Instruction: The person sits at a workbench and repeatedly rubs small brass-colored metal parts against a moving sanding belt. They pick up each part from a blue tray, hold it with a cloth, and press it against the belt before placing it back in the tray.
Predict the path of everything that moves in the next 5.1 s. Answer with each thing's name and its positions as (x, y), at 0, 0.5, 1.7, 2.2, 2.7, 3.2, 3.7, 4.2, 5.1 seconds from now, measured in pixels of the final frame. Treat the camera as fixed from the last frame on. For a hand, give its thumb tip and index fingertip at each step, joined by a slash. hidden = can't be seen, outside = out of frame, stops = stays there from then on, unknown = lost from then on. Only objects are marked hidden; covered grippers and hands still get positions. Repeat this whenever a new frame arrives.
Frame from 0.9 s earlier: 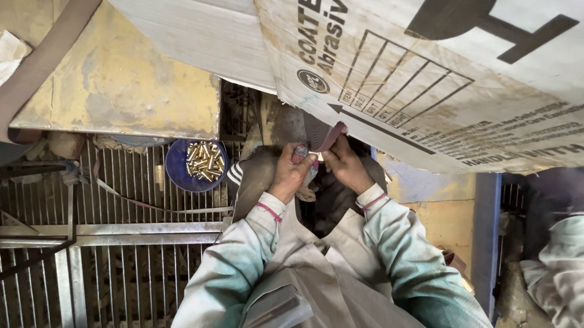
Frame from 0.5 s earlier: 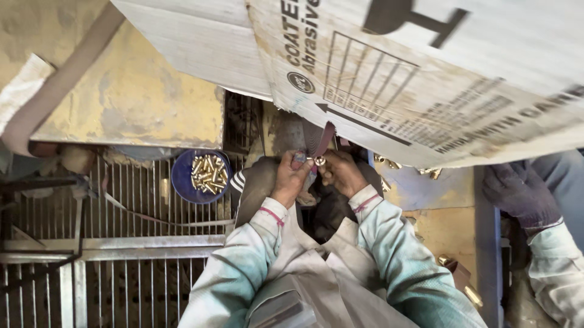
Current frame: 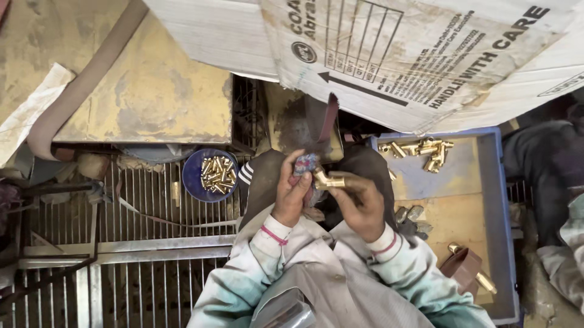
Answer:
brass elbow fitting: (327, 180) (302, 207) (333, 172) (331, 150) (321, 151) (335, 159) (331, 193) (210, 193) hidden
blue and pink cloth: (306, 166) (287, 206) (312, 168) (310, 153) (307, 151) (314, 163) (312, 218) (316, 211) (321, 198)
left hand: (307, 174)/(304, 151) (295, 211)/(301, 193) (323, 175)/(313, 160) (321, 156)/(314, 147) (317, 152)/(312, 145) (324, 174)/(313, 157) (322, 229)/(320, 213) (325, 222)/(323, 203) (329, 203)/(327, 193)
right hand: (334, 190)/(344, 180) (306, 218)/(313, 211) (343, 175)/(337, 160) (332, 156)/(332, 144) (326, 147)/(323, 141) (338, 170)/(333, 159) (337, 187)/(328, 182) (290, 202)/(285, 177) (387, 168)/(397, 159)

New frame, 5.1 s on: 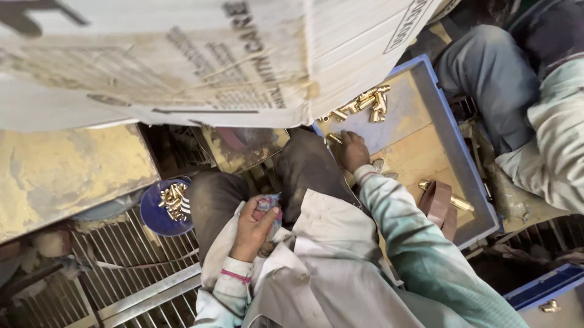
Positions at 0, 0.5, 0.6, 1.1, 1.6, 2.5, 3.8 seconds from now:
brass elbow fitting: (336, 138) (354, 147) (349, 156) (299, 188) (296, 159) (272, 194) (250, 162)
blue and pink cloth: (267, 206) (264, 202) (263, 206) (203, 220) (199, 203) (242, 208) (240, 169)
left hand: (277, 209)/(273, 198) (276, 205)/(270, 193) (276, 209)/(268, 195) (216, 216)/(206, 208) (207, 203)/(197, 194) (249, 215)/(242, 199) (249, 166)/(243, 160)
right hand: (334, 145)/(341, 133) (363, 141)/(354, 139) (358, 150)/(347, 146) (327, 176)/(303, 178) (312, 155)/(300, 149) (282, 200)/(276, 184) (260, 162)/(251, 152)

